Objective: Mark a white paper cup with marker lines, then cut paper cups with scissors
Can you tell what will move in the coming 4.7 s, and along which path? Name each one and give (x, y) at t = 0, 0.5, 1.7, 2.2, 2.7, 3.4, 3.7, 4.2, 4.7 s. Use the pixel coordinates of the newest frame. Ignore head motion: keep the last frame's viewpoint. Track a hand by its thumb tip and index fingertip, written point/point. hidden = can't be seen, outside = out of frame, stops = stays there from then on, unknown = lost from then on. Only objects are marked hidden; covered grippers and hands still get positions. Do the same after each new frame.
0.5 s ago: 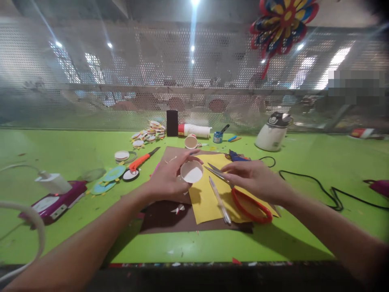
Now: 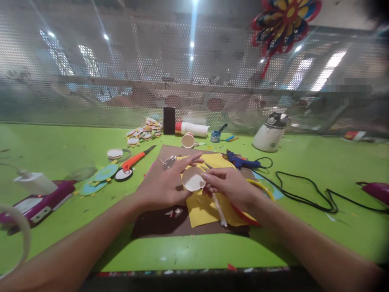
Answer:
trimmed white and red paper cup base: (194, 178) (200, 173) stops
left hand: (194, 192)/(202, 155) (198, 189)/(201, 161) (196, 186)/(197, 160) (194, 184)/(198, 158) (196, 185)/(198, 161) (197, 186)/(196, 159) (195, 186)/(196, 159) (195, 184)/(195, 159) (192, 174)/(195, 167)
right hand: (200, 175)/(201, 186) (208, 170)/(204, 179) (216, 162)/(209, 181) (214, 169)/(208, 180) (213, 168)/(207, 181) (210, 170)/(203, 179) (209, 172)/(203, 180) (209, 173)/(203, 176) (208, 175)/(200, 175)

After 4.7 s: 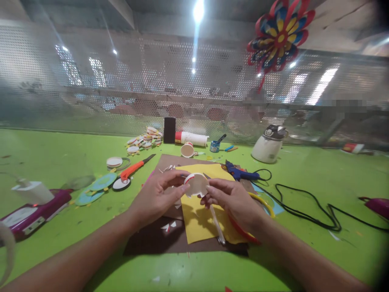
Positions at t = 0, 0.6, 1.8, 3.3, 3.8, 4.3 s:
trimmed white and red paper cup base: (196, 185) (198, 181) (186, 168) (177, 159) stops
large scissors with red and yellow handles: (239, 216) (239, 216) (232, 202) (219, 201) (219, 203) (220, 205)
left hand: (190, 187)/(193, 179) (189, 188)/(193, 177) (177, 167)/(180, 164) (179, 165)/(180, 159) (180, 166)/(180, 162) (180, 168)/(181, 163)
right hand: (205, 188)/(198, 188) (205, 188)/(199, 182) (236, 206)/(231, 198) (216, 211)/(206, 197) (216, 214)/(205, 199) (221, 215)/(208, 198)

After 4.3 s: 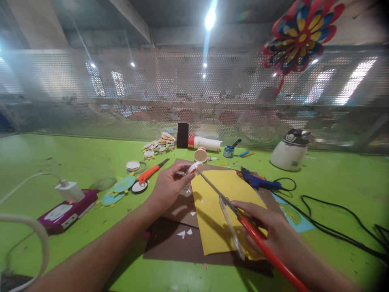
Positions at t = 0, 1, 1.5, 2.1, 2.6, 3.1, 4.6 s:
trimmed white and red paper cup base: (194, 167) (195, 168) (195, 168) (197, 175) (195, 187) (194, 190) (193, 194)
large scissors with red and yellow handles: (239, 216) (239, 217) (241, 219) (279, 235) (276, 239) (273, 242) (269, 246)
left hand: (197, 174)/(197, 169) (196, 175)/(196, 172) (196, 176)/(197, 170) (193, 180)/(200, 174) (193, 190)/(201, 187) (192, 194)/(201, 191) (194, 198)/(202, 196)
right hand: (240, 227)/(225, 206) (242, 232)/(222, 210) (245, 236)/(223, 211) (274, 259)/(253, 240) (280, 268)/(251, 245) (280, 263)/(260, 237) (259, 261)/(251, 270)

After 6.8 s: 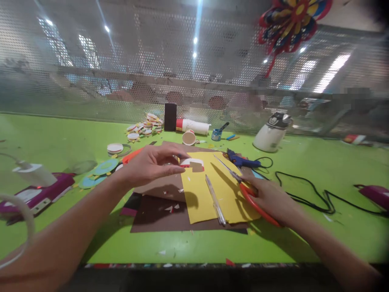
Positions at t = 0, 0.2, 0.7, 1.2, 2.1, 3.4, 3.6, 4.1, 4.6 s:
trimmed white and red paper cup base: (193, 165) (195, 163) (201, 161) (192, 153) (180, 153) stops
large scissors with red and yellow handles: (243, 184) (236, 181) (235, 184) (240, 178) (230, 200) (228, 197) (227, 197) (227, 197) (224, 197)
left hand: (185, 169)/(191, 160) (185, 170)/(191, 161) (189, 170)/(197, 165) (188, 163)/(184, 162) (188, 164)/(185, 144) (184, 165)/(184, 148) (186, 163)/(183, 148) (187, 159)/(183, 144) (186, 161)/(184, 143)
right hand: (244, 189)/(238, 180) (236, 185)/(233, 179) (235, 187)/(232, 180) (241, 185)/(236, 172) (232, 211)/(223, 189) (234, 206)/(221, 187) (234, 206)/(220, 187) (235, 205)/(222, 186) (230, 205)/(221, 185)

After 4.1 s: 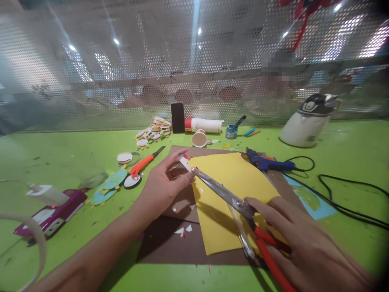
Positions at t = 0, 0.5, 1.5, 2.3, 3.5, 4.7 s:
large scissors with red and yellow handles: (253, 219) (249, 220) (253, 226) (254, 225) (256, 235) (257, 237)
right hand: (265, 230)/(245, 204) (260, 231)/(243, 203) (267, 237)/(244, 209) (268, 234)/(246, 206) (273, 253)/(249, 218) (274, 256)/(248, 220)

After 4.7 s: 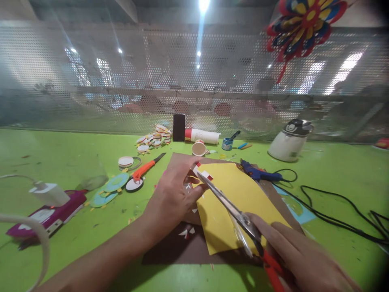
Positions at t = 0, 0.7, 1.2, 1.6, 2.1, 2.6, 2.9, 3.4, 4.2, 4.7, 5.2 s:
trimmed white and red paper cup base: (199, 173) (202, 174) (202, 174) (202, 175) (205, 181) (209, 186) (202, 174) (205, 176) (211, 183) (217, 184) (218, 189)
large scissors with red and yellow handles: (255, 234) (256, 235) (260, 235) (264, 236) (268, 236) (278, 237) (274, 211) (251, 202) (263, 227) stops
left hand: (203, 183)/(203, 160) (205, 186)/(206, 162) (204, 186)/(205, 163) (206, 188)/(206, 163) (214, 194)/(214, 169) (221, 201)/(218, 167) (216, 187)/(207, 165) (213, 185)/(210, 166) (219, 207)/(216, 165) (205, 177)/(213, 168) (213, 183)/(216, 177)

